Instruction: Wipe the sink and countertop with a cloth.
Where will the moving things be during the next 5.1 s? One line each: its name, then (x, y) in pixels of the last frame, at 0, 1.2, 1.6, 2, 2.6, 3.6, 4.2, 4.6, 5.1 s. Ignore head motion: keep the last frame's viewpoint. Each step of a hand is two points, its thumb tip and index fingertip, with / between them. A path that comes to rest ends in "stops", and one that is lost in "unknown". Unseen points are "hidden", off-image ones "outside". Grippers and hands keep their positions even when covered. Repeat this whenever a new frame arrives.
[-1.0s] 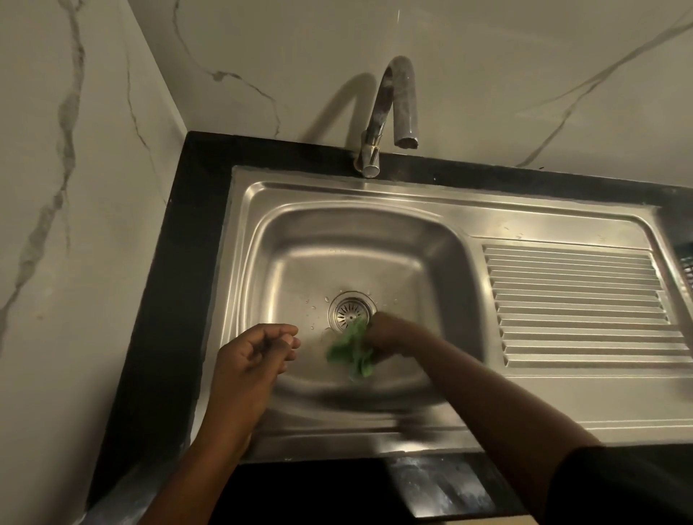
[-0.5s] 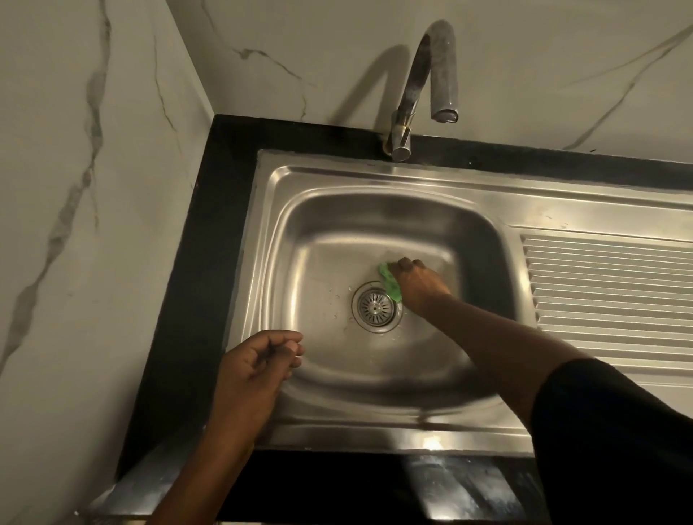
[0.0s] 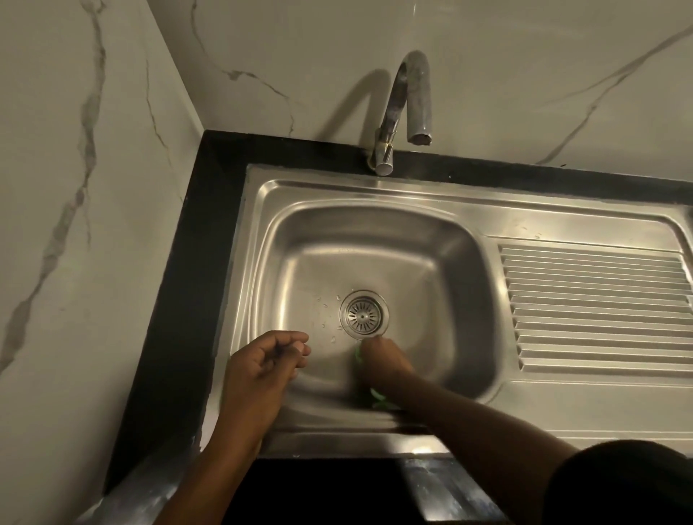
green cloth: (374, 386) hidden (346, 378) (363, 261) (372, 387) (390, 316) (311, 380) (304, 284) (414, 285)
left hand: (297, 347)/(305, 338) (310, 342)/(318, 334) (304, 337)/(314, 330) (280, 349)/(289, 339) (287, 346)/(296, 337) (283, 346)/(292, 337) (275, 342)/(283, 332) (273, 347)/(281, 338) (299, 352)/(307, 343)
right hand: (367, 360)/(369, 360) (409, 356)/(413, 344) (340, 369)/(345, 366) (367, 274)/(368, 256) (385, 382)/(368, 381) (411, 327)/(403, 308) (329, 380)/(307, 370) (329, 280)/(307, 264) (435, 284)/(434, 275)

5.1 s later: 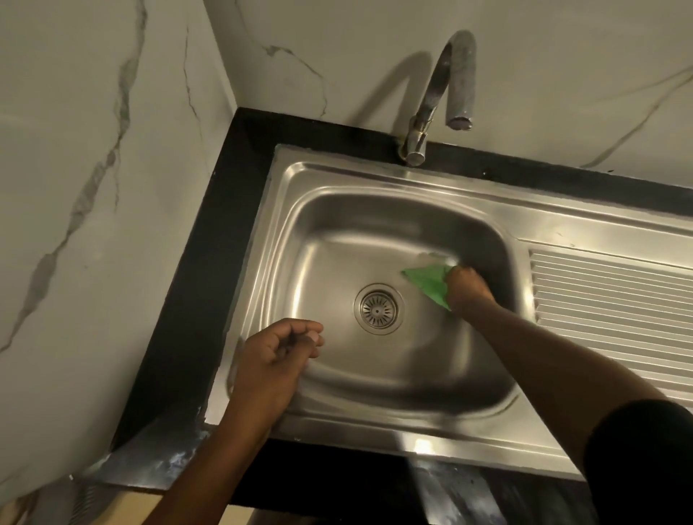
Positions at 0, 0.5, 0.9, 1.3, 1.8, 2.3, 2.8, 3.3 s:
green cloth: (432, 284) (439, 314) (520, 408) outside outside outside outside outside
left hand: (310, 337)/(317, 328) (370, 324)/(379, 313) (527, 400)/(505, 378) (666, 516)/outside outside outside outside outside
right hand: (455, 284)/(455, 276) (469, 323)/(461, 298) (548, 431)/(532, 388) outside outside outside outside outside

